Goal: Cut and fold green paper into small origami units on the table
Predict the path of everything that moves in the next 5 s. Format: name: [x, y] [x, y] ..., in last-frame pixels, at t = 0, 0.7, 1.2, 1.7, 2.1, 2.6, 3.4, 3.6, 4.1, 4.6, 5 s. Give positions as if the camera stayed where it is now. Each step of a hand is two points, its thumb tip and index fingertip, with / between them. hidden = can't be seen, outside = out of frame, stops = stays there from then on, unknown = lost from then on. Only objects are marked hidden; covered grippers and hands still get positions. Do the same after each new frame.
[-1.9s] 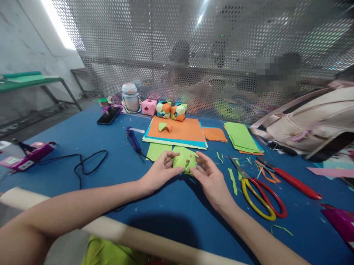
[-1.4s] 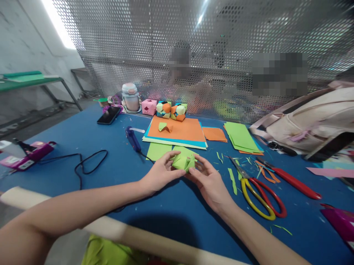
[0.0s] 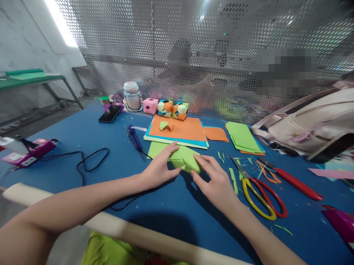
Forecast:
left hand: [181, 169]/[182, 149] [179, 173]/[187, 151] [179, 177]/[186, 153] [185, 177]/[186, 152] [187, 178]/[185, 147] [180, 155]/[185, 154] [185, 160]/[184, 156] [186, 160]/[183, 155] [184, 159]/[183, 154] [185, 160]/[183, 154] [187, 164]/[186, 159]
right hand: [194, 170]/[190, 155] [191, 172]/[187, 158] [188, 173]/[187, 159] [192, 169]/[192, 158] [192, 169]/[193, 156] [193, 169]/[194, 154] [191, 171]/[195, 156] [193, 169]/[195, 155] [188, 166]/[188, 158] stops

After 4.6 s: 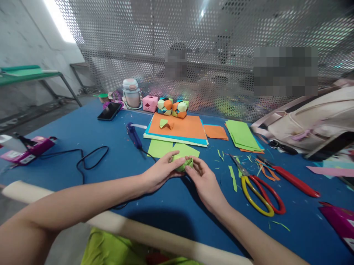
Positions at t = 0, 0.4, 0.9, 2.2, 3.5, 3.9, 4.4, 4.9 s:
folded green origami unit: [185, 163] [186, 163] [183, 165] [181, 160] [183, 122] [184, 124] [183, 125] [183, 128]
left hand: [185, 158]/[183, 152] [187, 161]/[186, 156] [182, 156]/[188, 159] [178, 153]/[183, 153] [182, 124]/[182, 120] [181, 126]/[180, 124] [177, 131]/[180, 125] [176, 132]/[179, 124]
right hand: [186, 165]/[188, 158] [187, 165]/[188, 156] [182, 174]/[188, 154] [176, 168]/[186, 151] [184, 125]/[185, 123] [185, 124]/[186, 121] [185, 126]/[186, 122] [186, 128]/[188, 125]

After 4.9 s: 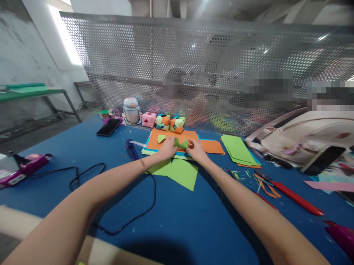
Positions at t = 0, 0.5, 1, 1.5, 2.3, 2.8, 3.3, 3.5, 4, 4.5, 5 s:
green paper square: [160, 168] [160, 168] [160, 168] [160, 168] [162, 167] [161, 166] [160, 167] [161, 166] [177, 183] [188, 189] [190, 180]
green paper square: [183, 173] [183, 173] [183, 173] [183, 173] [181, 181] [200, 184] [201, 189] [199, 190] [196, 194] [203, 191] [207, 188]
right hand: [184, 144]/[186, 140] [184, 145]/[186, 141] [184, 146]/[186, 142] [186, 147]/[187, 142] [189, 177]/[193, 173] [208, 171]/[213, 173] [208, 172]/[210, 170] [208, 172]/[210, 170] [201, 174]/[203, 177] [204, 175]/[205, 176] [211, 171]/[212, 180]

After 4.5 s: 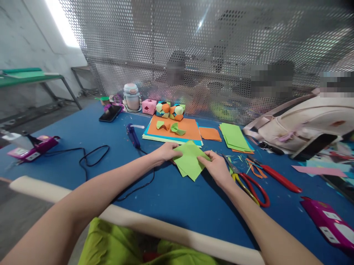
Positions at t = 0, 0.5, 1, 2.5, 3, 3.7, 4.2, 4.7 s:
green paper square: [191, 160] [192, 158] [189, 160] [186, 149] [183, 147] hidden hidden hidden
orange paper square: [210, 133] [210, 133] [210, 133] [207, 132] [207, 134] [191, 149] stops
left hand: [184, 155]/[183, 154] [183, 148]/[183, 154] [184, 156]/[183, 154] [182, 149]/[181, 147] [180, 149]/[180, 145] [188, 153]/[188, 154] [187, 149]/[191, 146] [184, 155]/[187, 148]
right hand: [198, 157]/[200, 158] [205, 153]/[205, 162] [200, 155]/[199, 160] [205, 134]/[205, 131] [206, 136]/[204, 139] [189, 169]/[183, 167] [203, 150]/[208, 135] [197, 155]/[196, 148]

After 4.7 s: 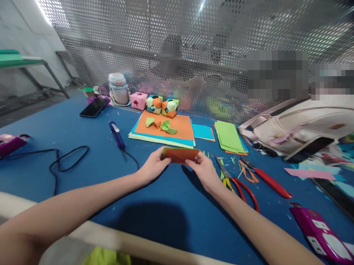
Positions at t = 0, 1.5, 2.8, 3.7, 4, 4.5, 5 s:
orange paper square: [181, 155] [177, 151] [182, 152] [201, 129] stops
left hand: [171, 159]/[175, 151] [169, 157]/[171, 148] [175, 158]/[175, 156] [179, 169]/[180, 168] [177, 170]/[181, 169] [176, 171]/[180, 169] [174, 173]/[181, 170]
right hand: [185, 159]/[186, 151] [184, 157]/[184, 152] [192, 153]/[192, 152] [207, 126]/[210, 123] [181, 129]/[182, 124] [159, 130]/[162, 119] [162, 130]/[164, 122]

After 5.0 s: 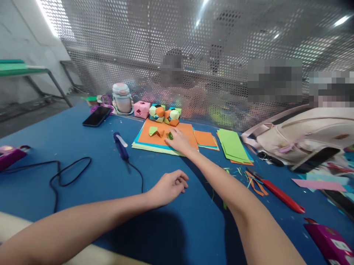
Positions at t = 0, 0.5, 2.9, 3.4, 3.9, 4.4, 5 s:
folded green origami unit: [170, 135] [171, 137] [179, 138] [182, 137] [186, 135] stops
long green paper sheets: [233, 146] [233, 146] [233, 146] [233, 146] [233, 141] [250, 142] [194, 169]
folded orange and green origami unit: [156, 132] [152, 130] hidden hidden [159, 138] stops
left hand: [180, 186]/[187, 183] [161, 140]/[166, 134] [163, 135]/[166, 135] [162, 144]/[168, 136] [168, 152]/[175, 146] [177, 162]/[185, 158] [190, 169]/[194, 163]
right hand: [166, 139]/[168, 131] [170, 144]/[172, 130] [180, 133]/[180, 131] unknown

